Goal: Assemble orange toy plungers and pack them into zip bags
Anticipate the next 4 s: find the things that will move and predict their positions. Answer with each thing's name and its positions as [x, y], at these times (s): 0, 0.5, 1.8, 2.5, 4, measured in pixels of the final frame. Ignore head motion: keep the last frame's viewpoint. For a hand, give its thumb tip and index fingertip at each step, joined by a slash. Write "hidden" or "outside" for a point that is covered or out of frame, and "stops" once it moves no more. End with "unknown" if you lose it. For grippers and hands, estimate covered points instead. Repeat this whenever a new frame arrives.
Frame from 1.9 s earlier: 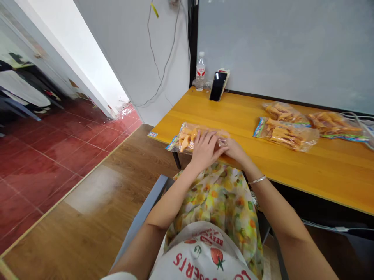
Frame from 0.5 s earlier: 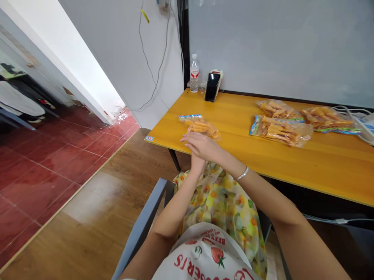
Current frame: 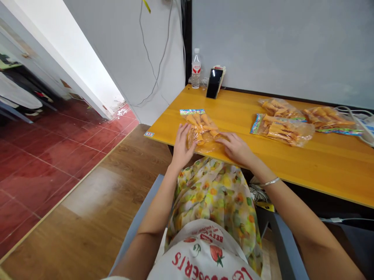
zip bag filled with orange toys: [202, 130] [204, 128] [208, 133] [207, 132] [210, 130]
left hand: [195, 141]/[190, 125] [191, 142]/[200, 133] [196, 146]/[198, 135] [193, 140]/[192, 146] [210, 143]/[220, 139]
right hand: [227, 146]/[216, 141] [212, 147]/[209, 149] [218, 150]/[215, 151] [221, 140]/[224, 145] [220, 138]/[225, 137]

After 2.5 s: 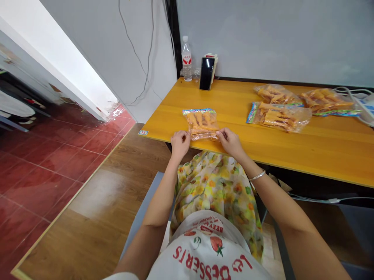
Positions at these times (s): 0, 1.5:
left hand: [188, 134]/[188, 141] [206, 136]/[215, 131]
right hand: [216, 132]/[219, 136] [216, 130]/[220, 128]

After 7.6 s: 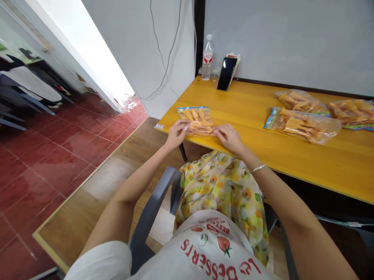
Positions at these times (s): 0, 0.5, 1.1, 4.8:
zip bag filled with orange toys: [197, 121] [196, 122] [204, 124] [204, 109]
left hand: [189, 126]/[186, 134] [187, 126]/[182, 131] [199, 133]/[205, 124] [224, 137]/[221, 137]

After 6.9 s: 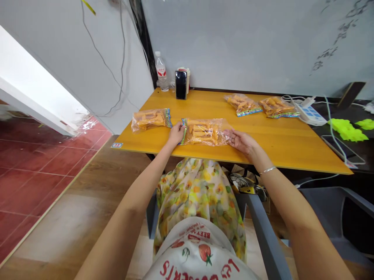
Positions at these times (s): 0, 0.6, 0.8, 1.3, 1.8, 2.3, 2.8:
zip bag filled with orange toys: [151, 120] [151, 120] [151, 120] [156, 117] [200, 107] [211, 95] [207, 94]
clear zip bag with colorful strip: [206, 132] [201, 131] [200, 131] [198, 133] [211, 134] [217, 131] [205, 127]
left hand: [184, 127]/[183, 130] [182, 124]/[182, 126] [182, 125]/[182, 124] [149, 118]/[148, 115] [192, 112]/[193, 109] [205, 95]/[205, 89] [198, 120]/[195, 117]
right hand: [230, 131]/[228, 130] [216, 129]/[215, 127] [214, 128]/[215, 126] [212, 126]/[211, 122] [227, 134]/[222, 129] [231, 137]/[228, 125] [212, 124]/[212, 117]

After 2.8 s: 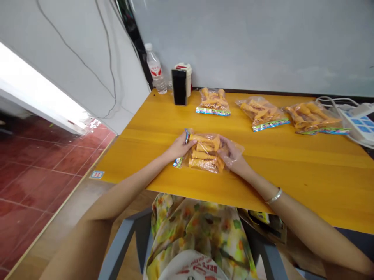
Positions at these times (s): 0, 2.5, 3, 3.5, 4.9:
clear zip bag with colorful strip: [207, 152] [205, 139] [206, 140] [208, 142] [203, 143]
bunch of orange toy plungers: [206, 152] [201, 140] [202, 142] [204, 144] hidden
left hand: [198, 141]/[194, 134] [184, 119]/[185, 119] [186, 120]/[186, 118] [182, 118]/[192, 117] [183, 117]/[184, 128]
right hand: [217, 150]/[217, 136] [212, 141]/[210, 132] unknown

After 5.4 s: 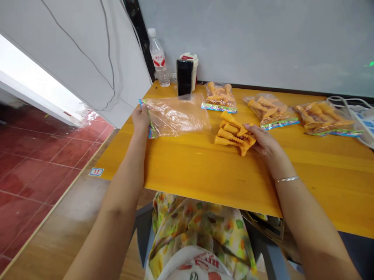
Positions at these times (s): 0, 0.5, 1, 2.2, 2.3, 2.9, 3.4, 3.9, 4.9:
clear zip bag with colorful strip: [175, 116] [154, 102] stops
bunch of orange toy plungers: [234, 134] [238, 128] [225, 145] [224, 148] stops
orange toy plunger sleeve: hidden hidden [213, 128] [214, 129] [210, 128] [200, 122] stops
orange T-handle with spiral shaft: hidden hidden [230, 136] [232, 134] [230, 134] [246, 120] [236, 120] stops
left hand: [144, 104]/[148, 111] [140, 106]/[138, 108] [170, 108]/[156, 96] [215, 120]/[210, 128] [214, 118]/[206, 127] [202, 125]/[201, 121] [198, 125]/[202, 117] [195, 126]/[199, 112] [212, 134]/[207, 136]
right hand: [243, 127]/[244, 127] [248, 123]/[251, 124] [232, 135]/[228, 134] [233, 137]/[228, 139] [232, 138]/[226, 141] [243, 123]/[245, 118] [236, 120]/[241, 114] [226, 135]/[223, 131] [216, 136]/[213, 136]

